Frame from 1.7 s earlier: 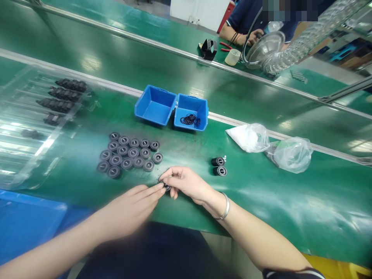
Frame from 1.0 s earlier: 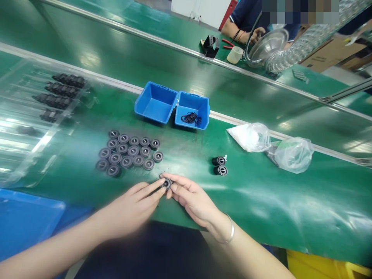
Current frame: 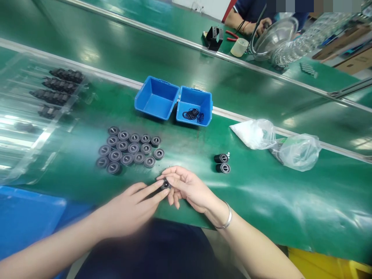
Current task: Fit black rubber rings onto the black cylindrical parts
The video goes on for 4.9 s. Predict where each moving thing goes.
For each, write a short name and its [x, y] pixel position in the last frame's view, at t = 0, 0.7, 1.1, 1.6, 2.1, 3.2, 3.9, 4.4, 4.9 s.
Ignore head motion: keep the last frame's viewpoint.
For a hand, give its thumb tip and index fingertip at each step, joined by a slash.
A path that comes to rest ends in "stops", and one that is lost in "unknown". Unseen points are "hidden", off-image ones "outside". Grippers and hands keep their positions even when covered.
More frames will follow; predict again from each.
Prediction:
black cylindrical part: [166, 184] [168, 184] [168, 182] [161, 184] [146, 187] [155, 179] [161, 178] stops
left hand: [152, 211]/[157, 205] [155, 211]/[162, 203] [155, 210]/[162, 203] [151, 213]/[157, 203] [135, 217]/[143, 205] [129, 205]/[142, 197] [141, 203]/[154, 194] [144, 202]/[156, 196] [148, 205]/[158, 196]
right hand: [167, 176]/[163, 176] [169, 175]/[163, 176] [168, 175]/[164, 176] [164, 175]/[160, 175] [150, 184]/[145, 178] [159, 189]/[155, 171] [159, 184]/[154, 170] stops

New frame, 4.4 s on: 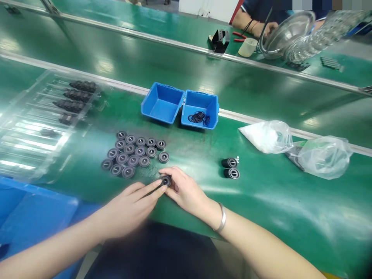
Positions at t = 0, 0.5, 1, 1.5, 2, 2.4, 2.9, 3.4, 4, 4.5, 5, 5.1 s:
black cylindrical part: [166, 181] [166, 180] [166, 182] [167, 181] [166, 179] [166, 181] [166, 180] [166, 181] [159, 179] [150, 174] stops
left hand: [149, 206]/[160, 200] [153, 209]/[163, 200] [159, 212]/[166, 203] [149, 210]/[161, 202] [147, 204]/[157, 198] [145, 201]/[157, 197] [145, 202]/[156, 198] [148, 202]/[158, 198] [143, 203]/[152, 196] [136, 195]/[144, 188] stops
right hand: [165, 187]/[159, 173] [166, 187]/[159, 173] [166, 187]/[161, 169] [166, 189]/[162, 170] [164, 187]/[163, 174] [161, 190]/[161, 175] [161, 189]/[155, 173] [158, 188]/[156, 176] [148, 189]/[148, 174] [162, 162]/[167, 153] [155, 161]/[157, 155] [155, 165]/[156, 154]

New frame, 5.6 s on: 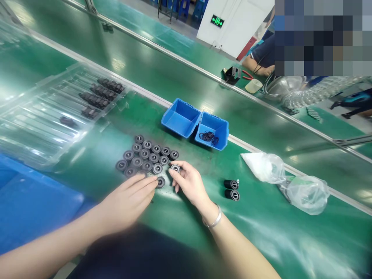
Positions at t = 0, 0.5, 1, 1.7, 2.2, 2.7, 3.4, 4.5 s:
left hand: [147, 197]/[156, 194] [146, 199]/[156, 195] [145, 178]/[151, 180] [153, 166]/[158, 169] [143, 192]/[148, 195] [141, 211]/[150, 209] [112, 171]/[120, 171] [139, 217]/[149, 209]
right hand: [170, 170]/[171, 165] [171, 169]/[170, 164] [169, 176]/[162, 164] [167, 174]/[159, 162] [179, 176]/[181, 161] [172, 198]/[167, 188] [142, 175]/[140, 157] [236, 198]/[242, 190]

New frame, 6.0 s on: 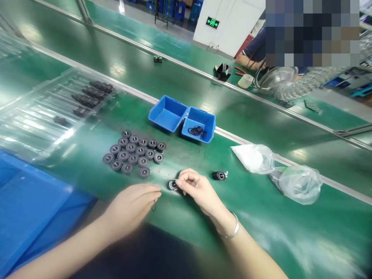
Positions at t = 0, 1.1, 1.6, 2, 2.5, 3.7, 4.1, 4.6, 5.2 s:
left hand: [151, 198]/[162, 195] [162, 204]/[172, 201] [162, 205]/[171, 202] [164, 207]/[171, 204] [164, 207]/[172, 208] [163, 208]/[173, 206] [162, 205]/[172, 202] stops
right hand: [176, 180]/[180, 188] [176, 177]/[174, 181] [182, 184]/[174, 177] [181, 182]/[171, 179] [182, 183]/[174, 181] [184, 181]/[178, 177] [183, 184]/[179, 176] [182, 181]/[179, 176] [181, 182]/[177, 179]

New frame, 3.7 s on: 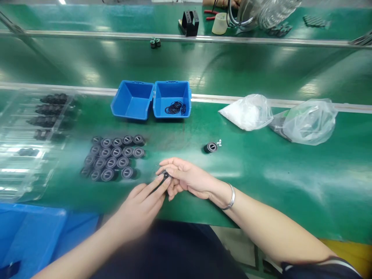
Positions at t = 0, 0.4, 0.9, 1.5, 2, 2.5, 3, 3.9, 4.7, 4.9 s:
black cylindrical part: [166, 175] [163, 173] [163, 172] [163, 174] [141, 170] [136, 169] stops
black cylindrical part: [210, 147] [210, 147] [210, 147] [210, 147] [210, 147] [178, 163] [169, 170] [145, 190] [167, 172] [168, 171]
left hand: [156, 201]/[168, 195] [154, 199]/[165, 192] [154, 201]/[166, 192] [151, 201]/[164, 194] [135, 197]/[144, 192] [147, 204]/[157, 196] [133, 196]/[142, 190] [134, 194]/[142, 192] [158, 194]/[165, 188] [158, 195]/[167, 188]
right hand: [166, 169]/[162, 167] [165, 172]/[161, 165] [164, 170]/[162, 165] [163, 171]/[161, 169] [172, 163]/[168, 157] [177, 167]/[172, 158] [155, 191]/[144, 173] [143, 202]/[143, 193] [168, 166]/[170, 171] [168, 166]/[169, 167]

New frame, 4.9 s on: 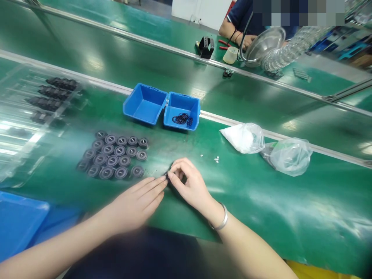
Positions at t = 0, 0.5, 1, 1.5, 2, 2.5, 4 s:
right hand: [171, 173]/[172, 175] [165, 172]/[164, 174] [174, 175]/[165, 169] [174, 174]/[163, 169] [173, 170]/[163, 171] [173, 169]/[163, 172] [176, 177]/[164, 167]

